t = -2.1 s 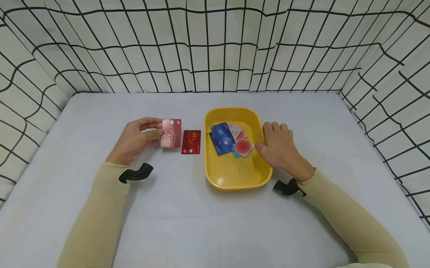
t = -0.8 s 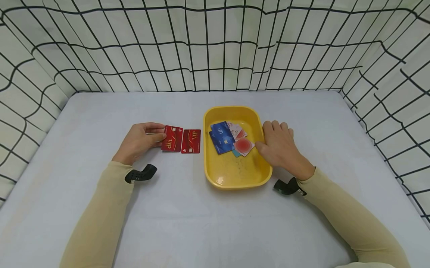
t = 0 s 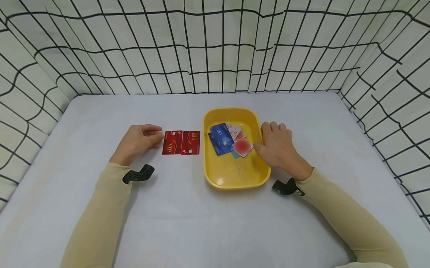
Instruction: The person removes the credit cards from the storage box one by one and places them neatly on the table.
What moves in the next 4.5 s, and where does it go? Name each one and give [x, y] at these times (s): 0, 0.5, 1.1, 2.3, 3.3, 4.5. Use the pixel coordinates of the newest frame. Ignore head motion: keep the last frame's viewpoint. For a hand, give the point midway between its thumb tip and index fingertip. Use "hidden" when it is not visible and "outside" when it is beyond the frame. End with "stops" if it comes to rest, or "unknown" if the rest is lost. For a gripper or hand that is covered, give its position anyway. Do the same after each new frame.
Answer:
left hand: [156, 133] [157, 126] [171, 116] [203, 113] [231, 121] [227, 134]

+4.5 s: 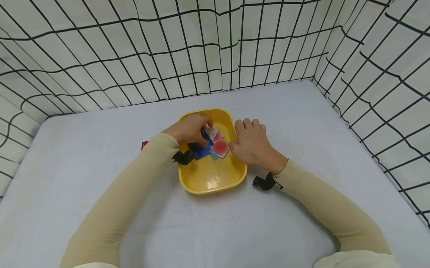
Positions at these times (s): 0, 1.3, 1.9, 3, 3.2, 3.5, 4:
left hand: [203, 136] [207, 142] [205, 143] [197, 139] stops

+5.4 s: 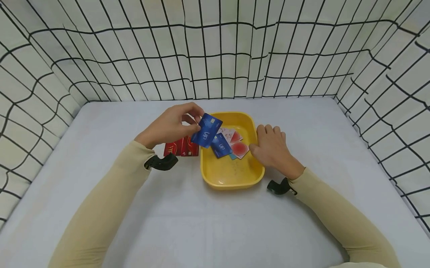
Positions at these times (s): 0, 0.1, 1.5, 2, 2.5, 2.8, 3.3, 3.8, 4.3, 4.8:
blue VIP card: [207, 130] [203, 130] [168, 126] [159, 130] [155, 136] [156, 139] [155, 142] stops
left hand: [194, 122] [190, 122] [155, 120] [147, 124] [143, 131] [144, 134] [143, 138] [144, 137] [142, 131] [150, 125]

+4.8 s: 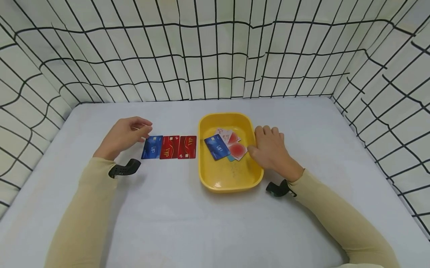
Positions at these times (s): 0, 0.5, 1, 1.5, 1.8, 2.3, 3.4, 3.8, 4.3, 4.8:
left hand: [146, 127] [154, 122] [169, 120] [181, 121] [187, 122] [194, 124] [212, 136] [217, 142] [218, 146] [218, 149]

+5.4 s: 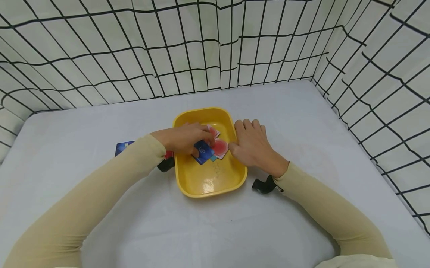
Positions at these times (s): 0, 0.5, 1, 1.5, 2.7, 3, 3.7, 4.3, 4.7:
blue VIP card: [202, 151] [203, 152] [201, 154] [200, 155] [202, 149] [201, 145] [198, 141] [193, 138] [192, 139]
left hand: [198, 153] [198, 152] [198, 146] [198, 146] [197, 143] [196, 141] [188, 136] [180, 132] [177, 130]

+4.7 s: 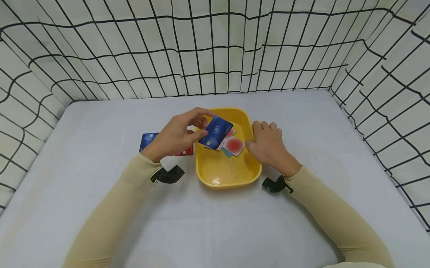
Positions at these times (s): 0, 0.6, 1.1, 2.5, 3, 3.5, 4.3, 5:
blue VIP card: [216, 133] [206, 125] [191, 120] [159, 115] [154, 116] [146, 118] [138, 126] [134, 132]
left hand: [203, 125] [189, 117] [173, 113] [142, 110] [137, 110] [128, 112] [122, 121] [119, 126]

